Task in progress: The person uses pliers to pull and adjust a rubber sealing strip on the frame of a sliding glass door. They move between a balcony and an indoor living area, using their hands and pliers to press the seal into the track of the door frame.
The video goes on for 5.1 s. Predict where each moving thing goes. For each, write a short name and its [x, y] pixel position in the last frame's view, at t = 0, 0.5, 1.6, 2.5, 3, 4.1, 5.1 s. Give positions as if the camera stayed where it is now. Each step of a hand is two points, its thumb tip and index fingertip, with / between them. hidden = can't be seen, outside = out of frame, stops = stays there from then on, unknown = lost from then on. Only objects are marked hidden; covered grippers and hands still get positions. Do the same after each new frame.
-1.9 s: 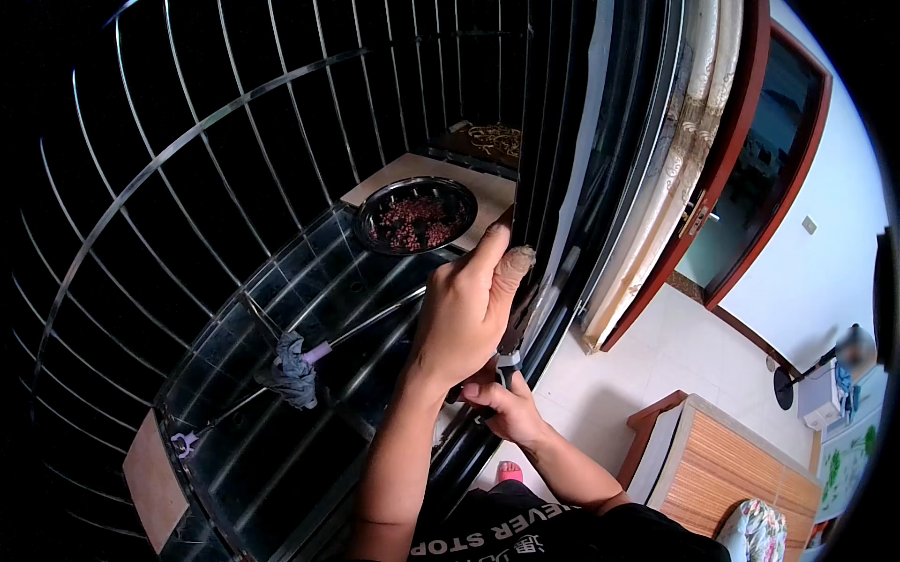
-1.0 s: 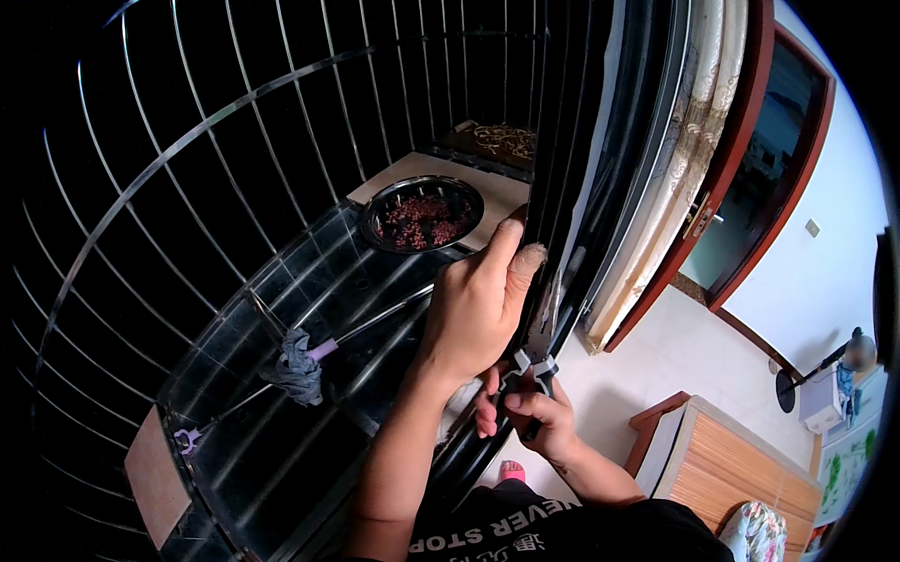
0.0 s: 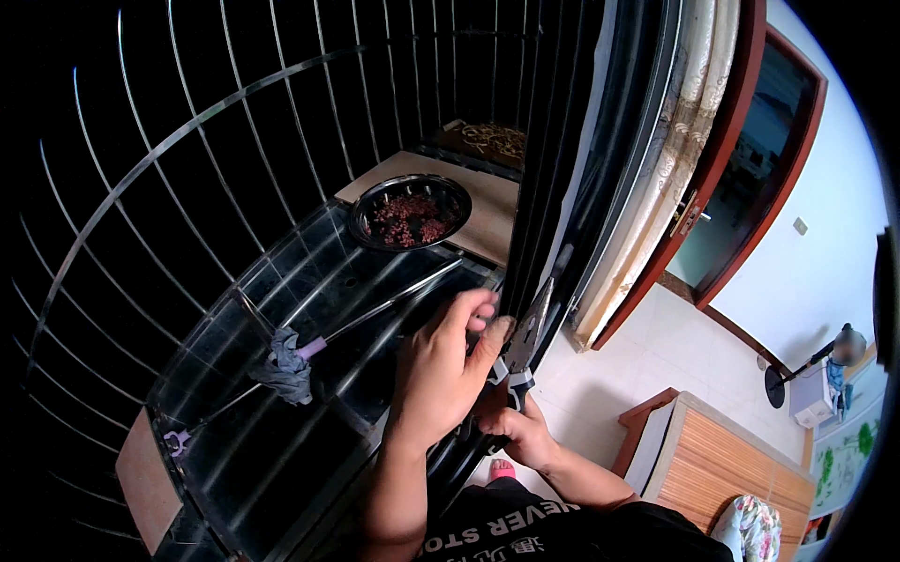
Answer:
needle-nose pliers with black and gray handles: [515, 365] [511, 366] [512, 337] [528, 348] [504, 424] [508, 398] [521, 300]
left hand: [500, 324]/[490, 301] [499, 343]/[493, 346] [505, 316]/[498, 315] [492, 255]/[489, 220] [466, 276]/[474, 257] [496, 327]/[496, 333] [495, 284]/[496, 276]
right hand: [484, 416]/[477, 407] [482, 418]/[472, 410] [478, 382]/[471, 367] [513, 402]/[481, 382] [498, 483]/[450, 446] [490, 449]/[467, 391] [487, 359]/[481, 351]

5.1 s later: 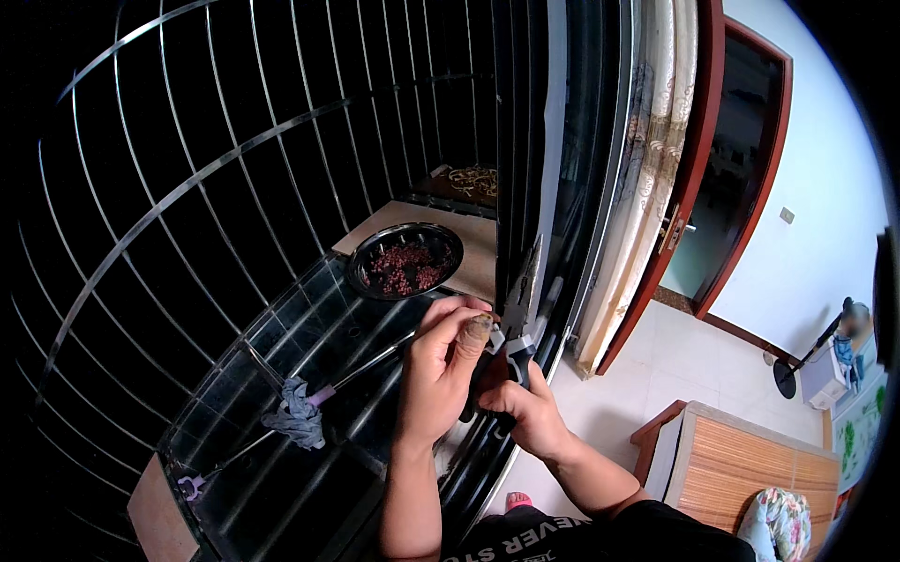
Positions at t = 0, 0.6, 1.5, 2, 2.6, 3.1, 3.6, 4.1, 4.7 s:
needle-nose pliers with black and gray handles: [512, 334] [511, 320] [534, 322] [539, 371] [525, 345] [515, 327] [519, 309] stops
left hand: [486, 322]/[488, 316] [489, 297]/[491, 294] [480, 302]/[484, 301] [472, 353]/[486, 344] [500, 356]/[480, 329] [487, 335]/[480, 323] [483, 310]/[479, 299] [465, 301]/[469, 289] [474, 295]/[475, 293]
right hand: [486, 391]/[480, 384] [479, 362]/[471, 358] [527, 385]/[487, 360] [529, 440]/[479, 376] [496, 398]/[490, 394] [495, 384]/[491, 372] [488, 358]/[482, 352] [492, 342]/[473, 335] [493, 342]/[477, 320]

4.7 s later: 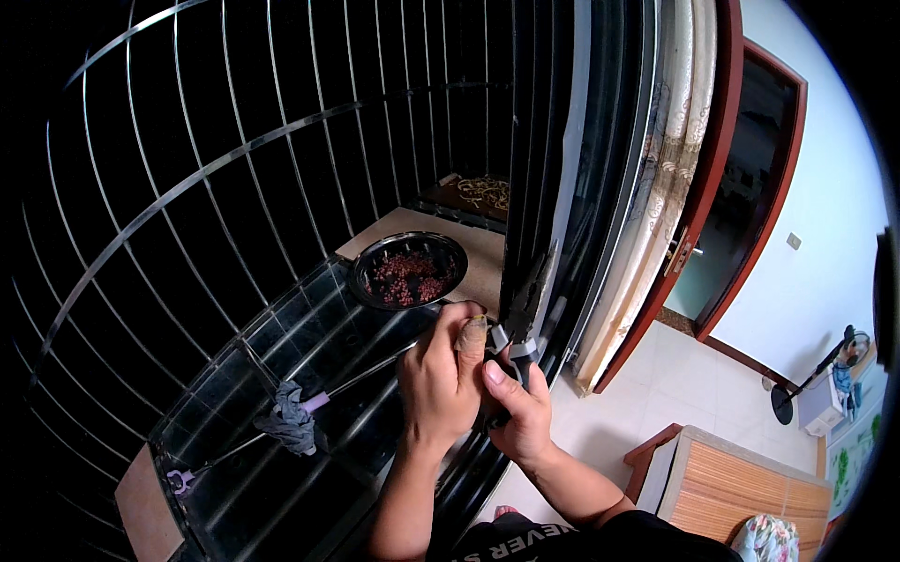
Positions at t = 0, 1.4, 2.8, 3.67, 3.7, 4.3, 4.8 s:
needle-nose pliers with black and gray handles: [515, 337] [526, 356] [533, 416] [504, 372] [504, 372] [503, 361] [499, 358]
left hand: [473, 321]/[475, 317] [499, 362]/[493, 381] [522, 330]/[522, 284] [467, 359]/[463, 324] [467, 358]/[463, 324] [462, 353]/[462, 322] [460, 351]/[457, 317]
right hand: [490, 369]/[475, 345] [517, 385]/[493, 378] [520, 475]/[507, 454] [484, 432]/[482, 420] [484, 430]/[482, 419] [470, 417]/[470, 400] [462, 403]/[453, 378]

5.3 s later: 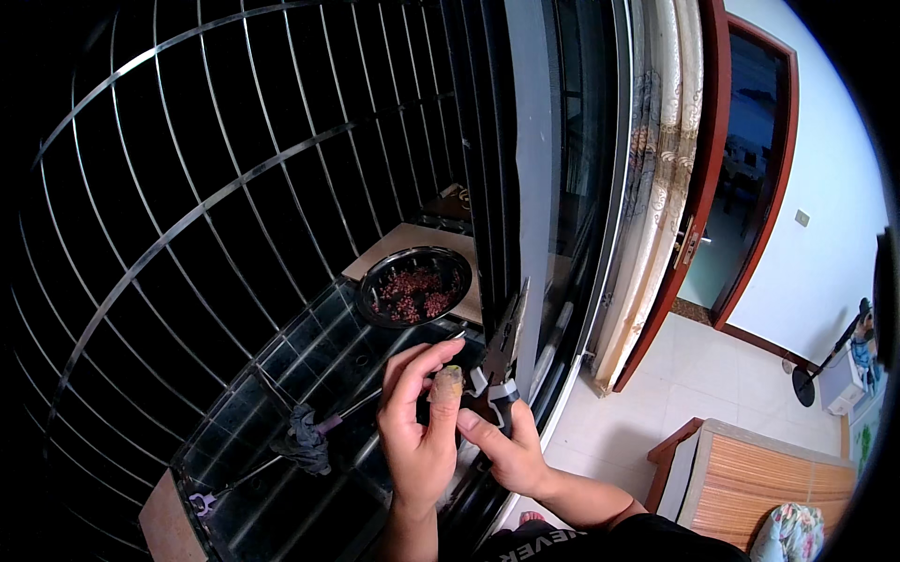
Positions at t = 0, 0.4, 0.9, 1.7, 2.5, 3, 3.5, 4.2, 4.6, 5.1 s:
needle-nose pliers with black and gray handles: [494, 379] [494, 380] [497, 380] [500, 380] [527, 380] [555, 491] [740, 324] [724, 259] [723, 238] [727, 212]
left hand: [453, 374]/[453, 345] [455, 374]/[465, 352] [466, 378]/[472, 359] [487, 386]/[479, 360] [547, 411]/[505, 367] [605, 478]/[586, 446] [738, 333]/[730, 313] [721, 271]/[718, 258] [726, 250]/[717, 244] [726, 220]/[721, 214]
right hand: [459, 416]/[452, 393] [462, 416]/[453, 396] [465, 419]/[456, 401] [472, 424]/[459, 411] [520, 428]/[504, 415] [569, 518]/[537, 473] [735, 335]/[730, 329] [725, 264]/[721, 264] [731, 239]/[727, 239] [730, 211]/[726, 213]

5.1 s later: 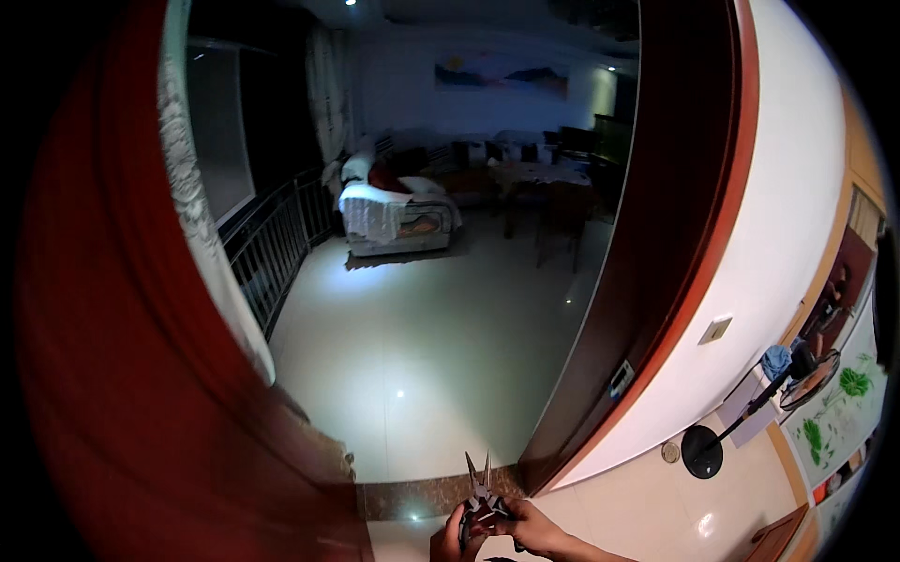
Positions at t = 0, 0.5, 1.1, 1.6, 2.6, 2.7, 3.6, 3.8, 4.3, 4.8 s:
needle-nose pliers with black and gray handles: [481, 500] [476, 363] [507, 287] [513, 266] [521, 276] stops
left hand: [479, 531]/[461, 503] [475, 392]/[462, 365] [499, 308]/[493, 291] [496, 278]/[503, 263] [516, 273]/[525, 274] [514, 271]/[524, 275] [517, 271]/[525, 279] [517, 269]/[523, 279] [518, 276]/[520, 287] [519, 280]/[524, 292]
right hand: [486, 522]/[477, 516] [476, 382]/[470, 377] [501, 295]/[499, 296] [503, 266]/[502, 271] [512, 280]/[517, 280] [509, 280]/[514, 278] [512, 281]/[517, 283] [512, 279]/[517, 280] stops

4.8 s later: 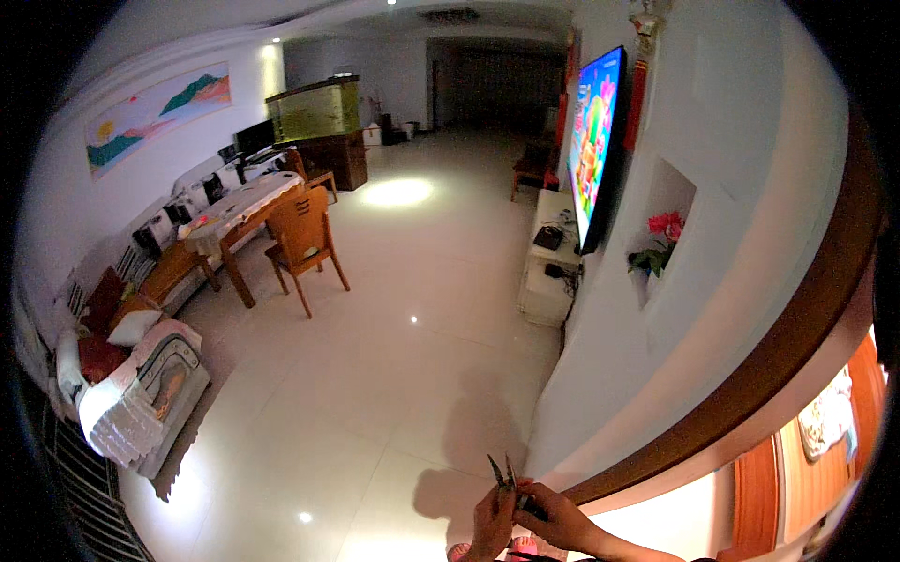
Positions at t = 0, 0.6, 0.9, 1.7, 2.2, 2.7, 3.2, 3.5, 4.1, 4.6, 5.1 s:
needle-nose pliers with black and gray handles: [508, 490] [505, 486] [520, 490] [521, 493] [517, 494] [511, 494] [470, 494] [410, 492] [328, 429] [308, 337] [323, 282]
left hand: [505, 489]/[517, 487] [499, 475]/[519, 479] [513, 484]/[533, 490] [515, 487]/[536, 494] [511, 488]/[535, 493] [507, 491]/[530, 495] [461, 491]/[489, 495] [399, 488]/[432, 490] [318, 423]/[344, 422] [298, 331]/[319, 338] [326, 284]/[333, 290]
right hand: [514, 516]/[512, 490] [527, 520]/[529, 502] [539, 529]/[540, 507] [545, 527]/[545, 500] [551, 521]/[538, 508] [542, 520]/[532, 509] [521, 507]/[502, 520] [455, 500]/[443, 506] [360, 429]/[367, 448] [323, 342]/[329, 353] [320, 289]/[327, 298]

